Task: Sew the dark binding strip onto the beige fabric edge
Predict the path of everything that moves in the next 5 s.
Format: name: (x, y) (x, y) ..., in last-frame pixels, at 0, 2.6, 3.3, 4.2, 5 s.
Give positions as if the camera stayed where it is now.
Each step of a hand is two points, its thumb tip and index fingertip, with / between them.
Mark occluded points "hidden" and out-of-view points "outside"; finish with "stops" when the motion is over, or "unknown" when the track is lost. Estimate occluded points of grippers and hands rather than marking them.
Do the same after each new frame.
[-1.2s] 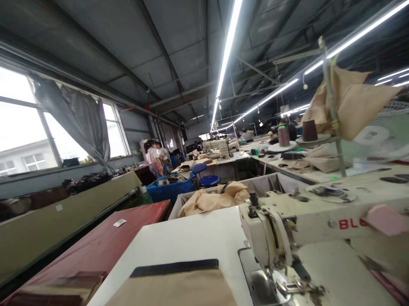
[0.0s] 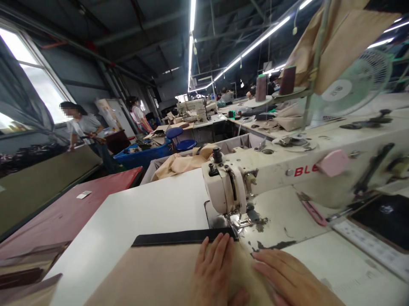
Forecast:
beige fabric panel with dark binding: (178, 272) (180, 283) (177, 293) (174, 240) (168, 229)
left hand: (243, 296)/(234, 244) (245, 280)/(235, 236) (246, 284)/(234, 238) (221, 234)/(223, 216) (209, 206)/(209, 191)

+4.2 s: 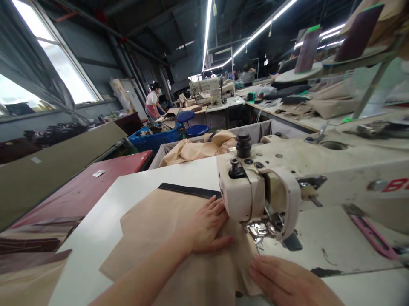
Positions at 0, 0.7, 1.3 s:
beige fabric panel with dark binding: (179, 231) (173, 218) (195, 290)
left hand: (234, 242)/(237, 218) (220, 203)/(221, 186) (220, 282)/(220, 244)
right hand: (272, 290)/(250, 277) (275, 279)/(247, 263) unknown

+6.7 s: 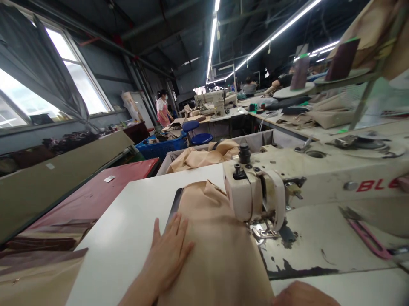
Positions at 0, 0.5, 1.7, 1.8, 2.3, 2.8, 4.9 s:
beige fabric panel with dark binding: (211, 248) (202, 225) (195, 274) (199, 271) (207, 264) (196, 266) (186, 272)
left hand: (198, 247)/(197, 223) (243, 291)/(253, 273) (227, 290)/(233, 254) (229, 289)/(241, 257) (280, 275)/(278, 277) (246, 243)/(246, 249) outside/(266, 292)

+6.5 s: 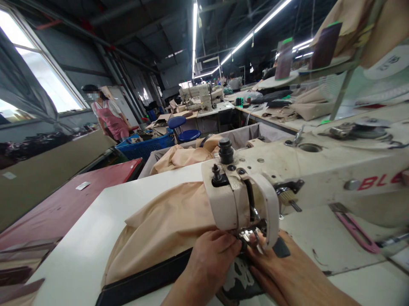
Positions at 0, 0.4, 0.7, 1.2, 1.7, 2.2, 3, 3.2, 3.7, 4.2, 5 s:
beige fabric panel with dark binding: (166, 240) (167, 240) (168, 238) (169, 234) (170, 235) (171, 236) (170, 234) (170, 236) (170, 231) (166, 231) outside
left hand: (243, 252)/(243, 249) (243, 259)/(249, 256) (243, 258)/(250, 257) (238, 257)/(248, 254) (241, 258)/(245, 257) (242, 255)/(243, 262) (238, 259)/(243, 265) (239, 257)/(245, 259) (233, 238)/(233, 248) (232, 236)/(235, 246) outside
right hand: (259, 259)/(242, 252) (267, 256)/(257, 257) (265, 260)/(248, 254) (270, 262)/(251, 259) (271, 257)/(259, 267) (276, 248)/(274, 265) (272, 259)/(254, 264) (273, 255)/(248, 253) (273, 254)/(252, 251) (276, 261)/(253, 259) (275, 259)/(254, 257)

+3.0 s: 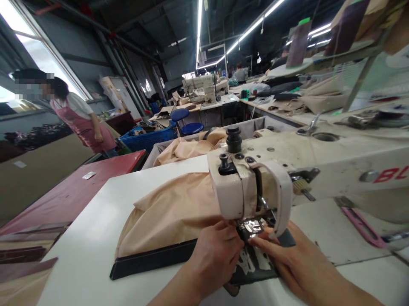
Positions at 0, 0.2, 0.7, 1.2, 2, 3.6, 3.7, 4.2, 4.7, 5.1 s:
beige fabric panel with dark binding: (174, 221) (173, 223) (173, 218) (170, 218) (146, 294) outside outside hidden hidden outside
left hand: (240, 247)/(245, 253) (241, 245)/(247, 247) (235, 227)/(235, 237) (235, 225)/(237, 235) outside outside unknown
right hand: (274, 248)/(256, 252) (275, 244)/(250, 242) (275, 243)/(254, 240) (278, 250)/(255, 247) (276, 248)/(255, 246) outside outside unknown

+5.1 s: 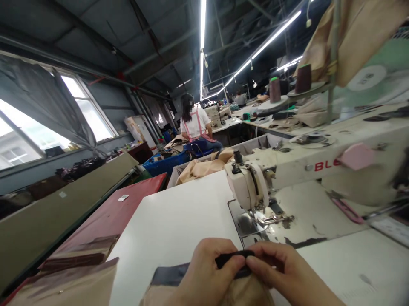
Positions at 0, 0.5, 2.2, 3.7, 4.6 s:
beige fabric panel with dark binding: (208, 287) (215, 274) (202, 281) (211, 258) (221, 243)
left hand: (240, 260)/(240, 274) (246, 247)/(242, 262) (247, 254)/(238, 261) (249, 223)/(251, 224) (247, 220)/(249, 220)
right hand: (245, 263)/(243, 269) (261, 247)/(249, 248) (272, 278)/(254, 257) unknown

